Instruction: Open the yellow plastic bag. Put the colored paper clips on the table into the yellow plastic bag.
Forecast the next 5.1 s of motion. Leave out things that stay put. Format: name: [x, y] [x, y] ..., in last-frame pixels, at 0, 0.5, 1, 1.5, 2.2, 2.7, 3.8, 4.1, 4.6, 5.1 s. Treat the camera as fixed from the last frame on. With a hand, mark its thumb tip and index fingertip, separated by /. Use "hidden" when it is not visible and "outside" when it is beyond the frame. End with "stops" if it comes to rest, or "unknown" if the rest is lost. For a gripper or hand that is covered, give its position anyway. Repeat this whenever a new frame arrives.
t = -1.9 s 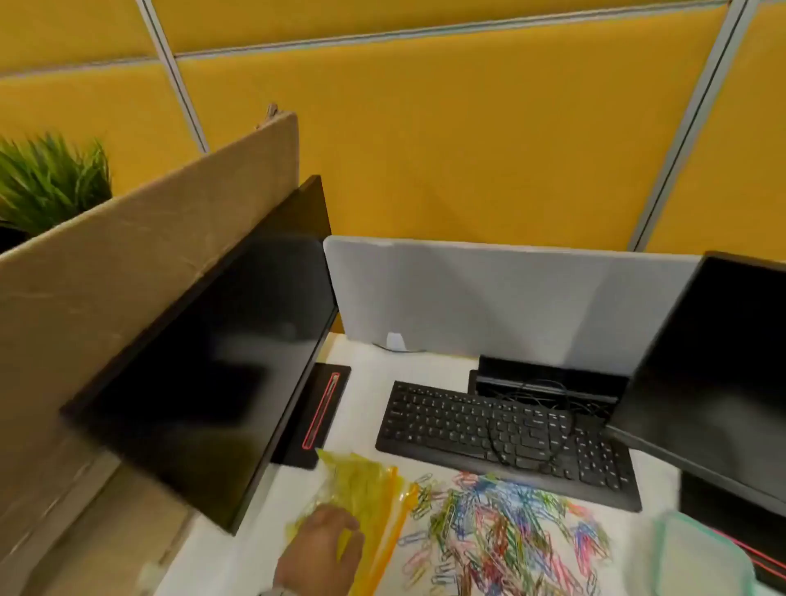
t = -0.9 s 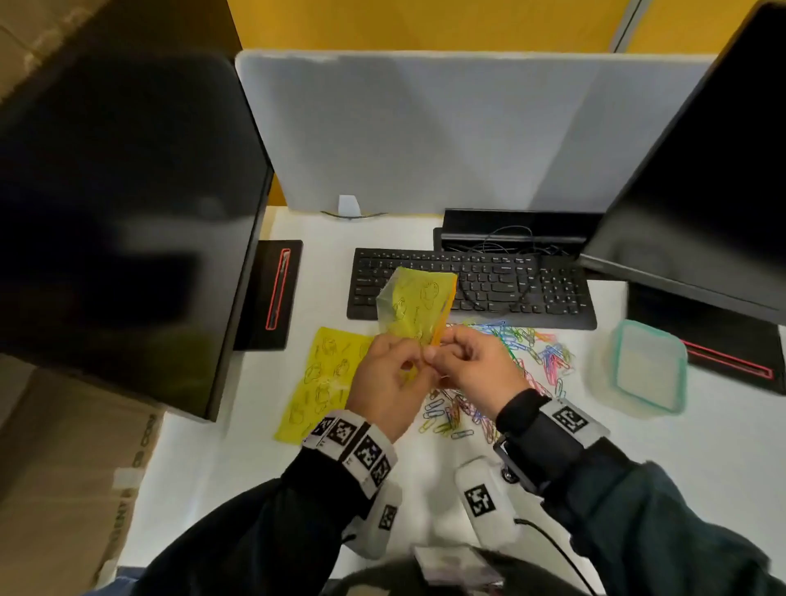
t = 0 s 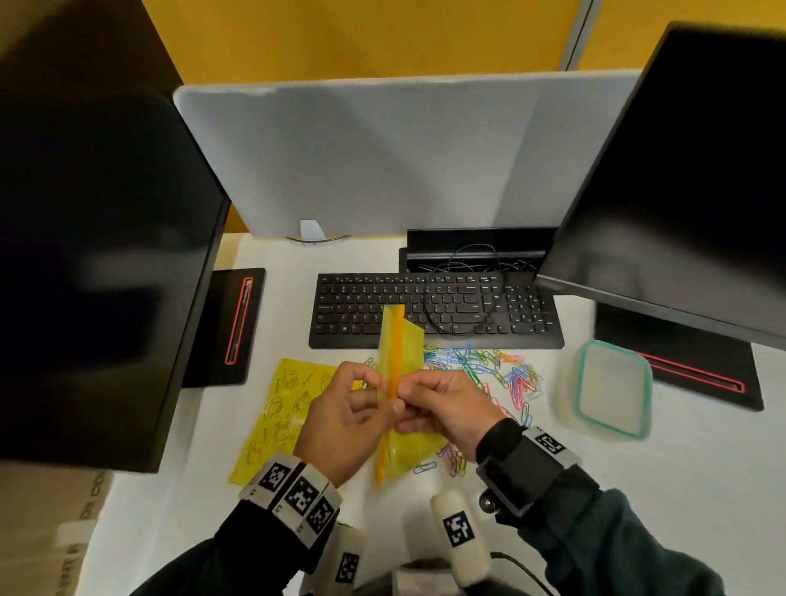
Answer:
yellow plastic zip bag: [400, 381] [375, 355] [386, 370] [394, 397] [374, 386] [366, 398] [408, 375] [417, 384] [427, 379] [425, 382]
pile of colored paper clips: [481, 383] [481, 383] [481, 383] [481, 383] [481, 383] [441, 405] [460, 411] [462, 415] [459, 434] [461, 417]
left hand: [400, 404]/[382, 384] [320, 367]/[319, 365] [351, 375]/[352, 374] [375, 435]/[384, 395] [367, 391]/[367, 395] [362, 413]/[359, 415] [391, 405]/[386, 407] [400, 415]/[396, 415] [417, 412]/[412, 414] [412, 412]/[405, 417]
right hand: [395, 390]/[391, 395] [419, 374]/[424, 364] [438, 368]/[423, 351] [428, 384]/[405, 359] [423, 372]/[440, 340] [467, 399]/[449, 385] [505, 437]/[503, 390] [512, 420]/[502, 412] [442, 366]/[446, 351] [480, 476]/[507, 394]

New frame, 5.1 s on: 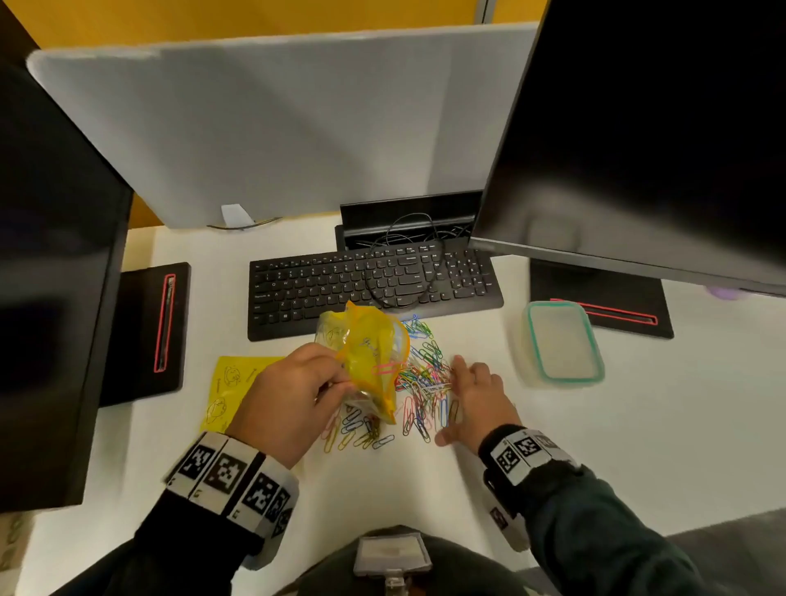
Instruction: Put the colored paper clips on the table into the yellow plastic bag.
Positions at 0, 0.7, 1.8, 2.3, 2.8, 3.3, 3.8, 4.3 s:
yellow plastic zip bag: [366, 358] [357, 363] [350, 352] [323, 351] [323, 366] [339, 373] [350, 367] [345, 356]
pile of colored paper clips: [413, 387] [402, 384] [402, 384] [385, 382] [386, 381] [395, 384] [390, 407] [399, 385]
left hand: [356, 390]/[350, 396] [347, 395]/[338, 398] [345, 387]/[338, 391] [308, 385]/[310, 388] [314, 402]/[313, 403] [330, 406]/[327, 410] [347, 395]/[340, 397] [337, 388]/[332, 393]
right hand: [437, 439]/[455, 357] [450, 376]/[448, 377] [499, 422]/[491, 396] [429, 385]/[437, 350] [442, 380]/[427, 338] [443, 380]/[442, 374] [375, 352]/[371, 340] [424, 425]/[443, 371]

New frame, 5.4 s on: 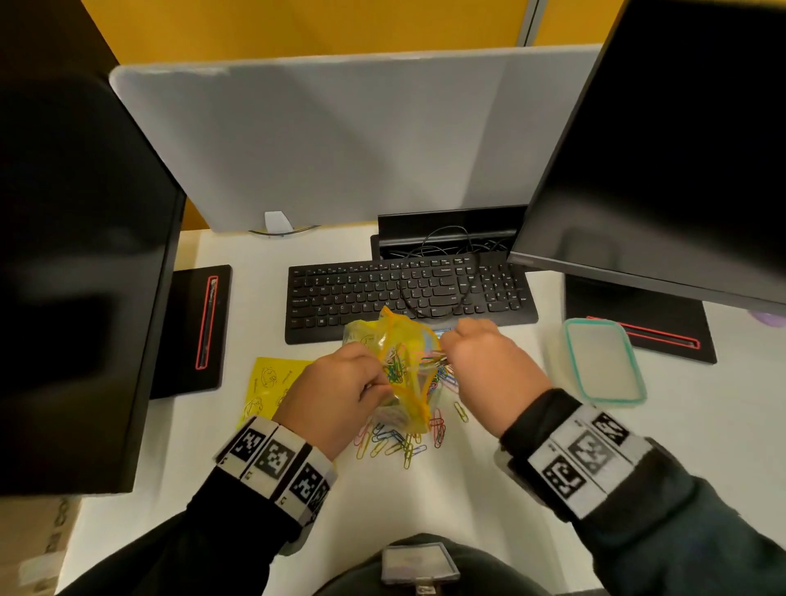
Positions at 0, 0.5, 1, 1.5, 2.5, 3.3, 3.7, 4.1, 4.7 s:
yellow plastic zip bag: [397, 366] [369, 363] [350, 355] [326, 355] [377, 382] [380, 389] [394, 382] [370, 389] [373, 387]
pile of colored paper clips: [424, 406] [417, 395] [406, 398] [393, 413] [421, 413] [430, 428] [430, 428] [419, 421] [416, 416]
left hand: [392, 386]/[385, 389] [363, 389]/[356, 393] [340, 384]/[336, 388] [320, 383]/[313, 388] [361, 406]/[356, 410] [366, 411]/[361, 414] [390, 405]/[381, 409] [356, 414]/[353, 416] [360, 409]/[354, 411]
right hand: [467, 357]/[443, 347] [468, 368]/[444, 332] [436, 374]/[409, 339] [391, 378]/[381, 357] [445, 433]/[445, 367] [455, 385]/[452, 378] [416, 365]/[394, 330] [427, 475]/[456, 400] [459, 403]/[449, 402]

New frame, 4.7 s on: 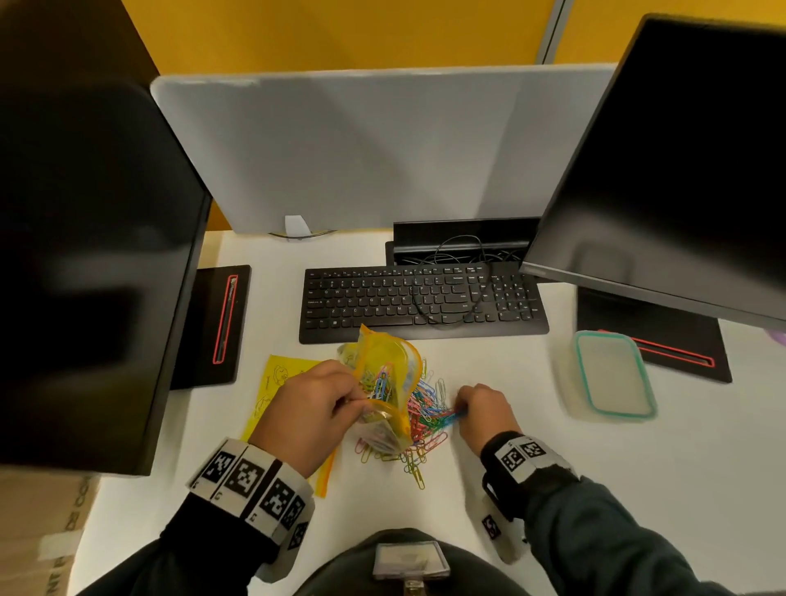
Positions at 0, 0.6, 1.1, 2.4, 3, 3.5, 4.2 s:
yellow plastic zip bag: [383, 387] [392, 383] [369, 375] [385, 377] [370, 372] [361, 370] [381, 378]
pile of colored paper clips: [424, 420] [419, 430] [413, 414] [414, 422] [413, 411] [407, 414] [412, 424]
left hand: [370, 407]/[364, 409] [388, 397]/[381, 399] [359, 392]/[353, 398] [378, 394]/[371, 397] [357, 389]/[351, 391] [349, 386]/[342, 387] [373, 393]/[366, 395]
right hand: [467, 410]/[457, 408] [403, 364]/[388, 347] [401, 469]/[438, 385] [386, 357]/[387, 314] [432, 417]/[428, 380] [428, 406]/[416, 376] [434, 366]/[433, 363]

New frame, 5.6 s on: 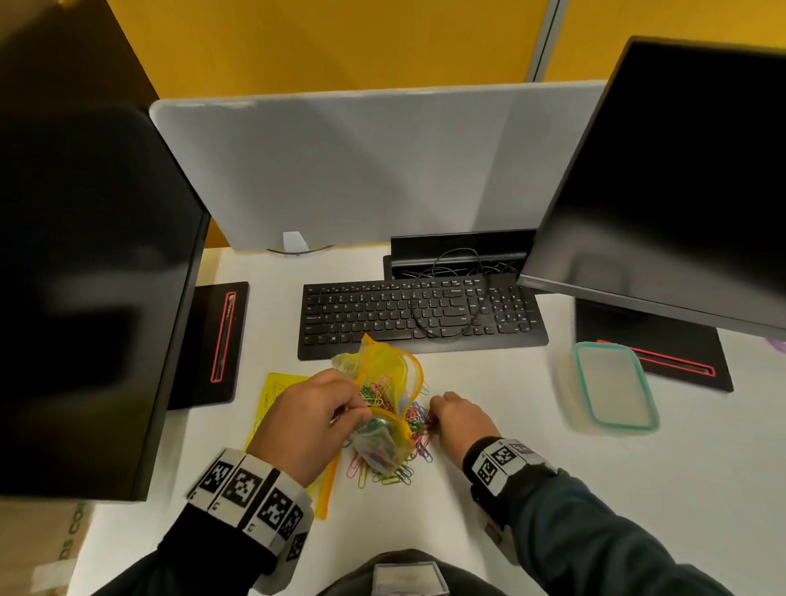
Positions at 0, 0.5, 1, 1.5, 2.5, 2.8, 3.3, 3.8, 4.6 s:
yellow plastic zip bag: [382, 399] [371, 393] [341, 414] [362, 413] [373, 423] [408, 422] [365, 427] [369, 428] [372, 426]
pile of colored paper clips: [415, 436] [399, 450] [414, 438] [414, 438] [414, 438] [414, 438] [404, 441] stops
left hand: [369, 413]/[365, 417] [358, 406]/[352, 409] [326, 423]/[323, 425] [355, 418]/[349, 423] [362, 442]/[352, 445] [403, 430]/[393, 437] [346, 439]/[342, 442] [352, 439]/[349, 442] [358, 437]/[352, 442]
right hand: [440, 417]/[433, 407] [428, 422]/[415, 410] [450, 409]/[440, 406] [372, 381]/[351, 382] [441, 386]/[428, 379] [411, 389]/[387, 388] [430, 471]/[398, 406] [439, 410]/[426, 412] [418, 472]/[421, 391]

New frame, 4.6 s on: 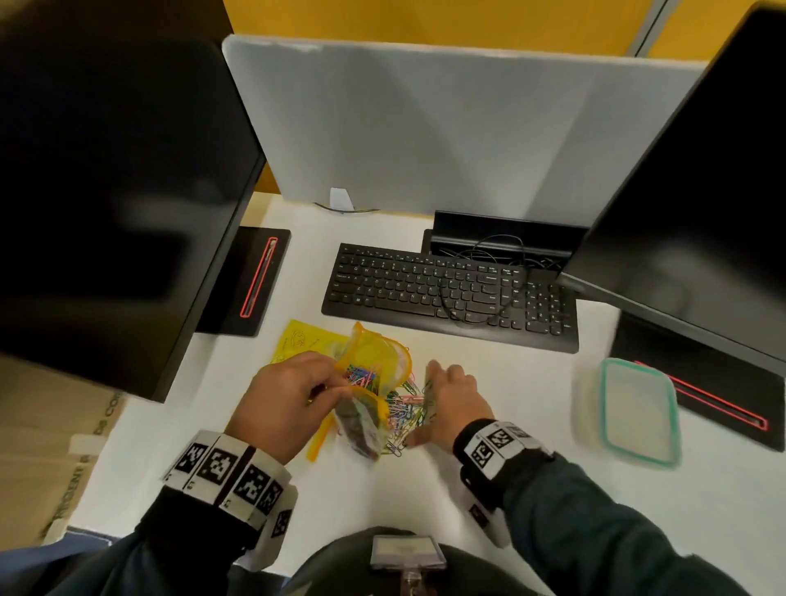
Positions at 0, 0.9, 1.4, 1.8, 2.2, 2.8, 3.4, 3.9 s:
yellow plastic zip bag: [367, 387] [379, 392] [383, 385] [351, 362] [351, 368] [392, 360] [397, 369] [336, 335]
pile of colored paper clips: [404, 414] [414, 424] [414, 424] [386, 418] [387, 419] [392, 426] [392, 426] [381, 405]
left hand: [350, 393]/[346, 397] [361, 398]/[359, 399] [365, 385]/[361, 387] [330, 366]/[328, 367] [329, 370]/[330, 372] [380, 365]/[376, 367] [381, 364]/[378, 370] [320, 334]/[318, 332]
right hand: [409, 444]/[431, 368] [461, 384]/[452, 382] [409, 344]/[404, 317] [393, 457]/[402, 369] [416, 406]/[409, 395] [455, 351]/[445, 342] [440, 344]/[453, 302] [419, 413]/[409, 394]

